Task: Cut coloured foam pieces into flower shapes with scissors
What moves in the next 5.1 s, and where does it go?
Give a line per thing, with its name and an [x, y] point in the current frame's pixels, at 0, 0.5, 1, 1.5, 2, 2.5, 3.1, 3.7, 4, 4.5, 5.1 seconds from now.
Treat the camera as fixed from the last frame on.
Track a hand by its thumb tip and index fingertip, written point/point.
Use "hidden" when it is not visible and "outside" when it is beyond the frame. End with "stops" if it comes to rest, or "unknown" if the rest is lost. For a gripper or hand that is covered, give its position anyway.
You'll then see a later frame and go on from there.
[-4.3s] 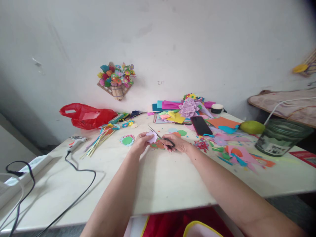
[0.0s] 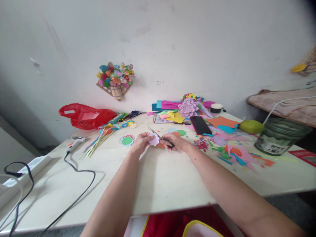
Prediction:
lilac foam flower piece: [154, 140] [152, 139] [147, 135] stops

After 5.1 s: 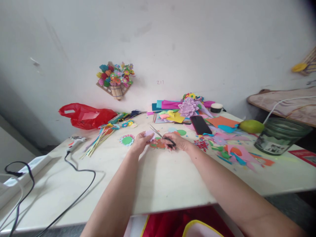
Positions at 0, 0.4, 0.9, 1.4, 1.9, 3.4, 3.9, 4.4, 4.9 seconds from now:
black-handled scissors: [163, 137] [162, 137] [161, 136] [161, 136] [160, 136] [166, 131] stops
lilac foam flower piece: [149, 134] [152, 135] [154, 137] [154, 136] [154, 136] [156, 137] [157, 137] [158, 137] [159, 136]
left hand: [155, 135]/[153, 136] [154, 133]/[154, 134] [155, 134]/[154, 137] [155, 134]/[153, 136] [155, 134]/[153, 136] [158, 137]/[159, 139] [157, 133]/[160, 135] [157, 133]/[160, 135] [155, 133]/[157, 135]
right hand: [160, 141]/[165, 144] [159, 141]/[163, 144] [159, 141]/[162, 143] [158, 139]/[162, 143] [158, 140]/[162, 143] [161, 137]/[162, 132] [161, 136]/[164, 131] stops

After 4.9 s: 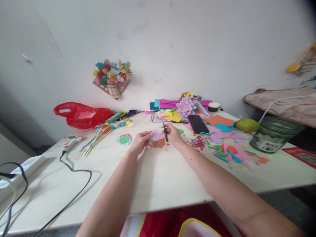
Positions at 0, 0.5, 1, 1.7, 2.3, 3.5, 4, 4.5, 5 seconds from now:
lilac foam flower piece: [157, 135] [156, 134] [155, 133] [155, 135] [155, 135] [155, 135] [154, 136] [127, 137] [125, 138]
left hand: [153, 133]/[155, 134] [152, 136]/[154, 132] [150, 132]/[153, 129] [155, 136]/[154, 133] [157, 135]/[154, 135] [152, 131]/[152, 135] [153, 134]/[150, 136] [126, 132]/[124, 134] [131, 140]/[124, 137]

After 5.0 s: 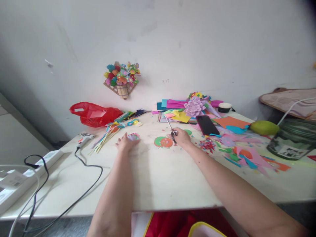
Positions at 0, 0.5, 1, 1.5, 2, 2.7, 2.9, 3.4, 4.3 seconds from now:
black-handled scissors: [172, 132] [172, 133] [168, 134] [168, 134] [167, 137] [173, 129] [174, 129] [177, 127] [169, 138]
orange foam circle: [166, 142] [166, 142] [166, 142] [166, 142] [165, 143] [166, 134] [166, 134] [158, 133] [156, 132]
left hand: [139, 139]/[132, 135] [137, 138]/[130, 133] [139, 138]/[134, 132] [140, 132]/[139, 130] [162, 143]/[160, 140] [160, 135]/[159, 135] [162, 136]/[160, 136] [159, 132]/[159, 133] [157, 131]/[156, 132]
right hand: [167, 135]/[170, 132] [168, 137]/[170, 133] [169, 141]/[168, 135] [169, 140]/[168, 135] [169, 144]/[167, 137] [170, 134]/[171, 129] [171, 133]/[171, 128] [173, 129]/[174, 128] [171, 141]/[171, 140]

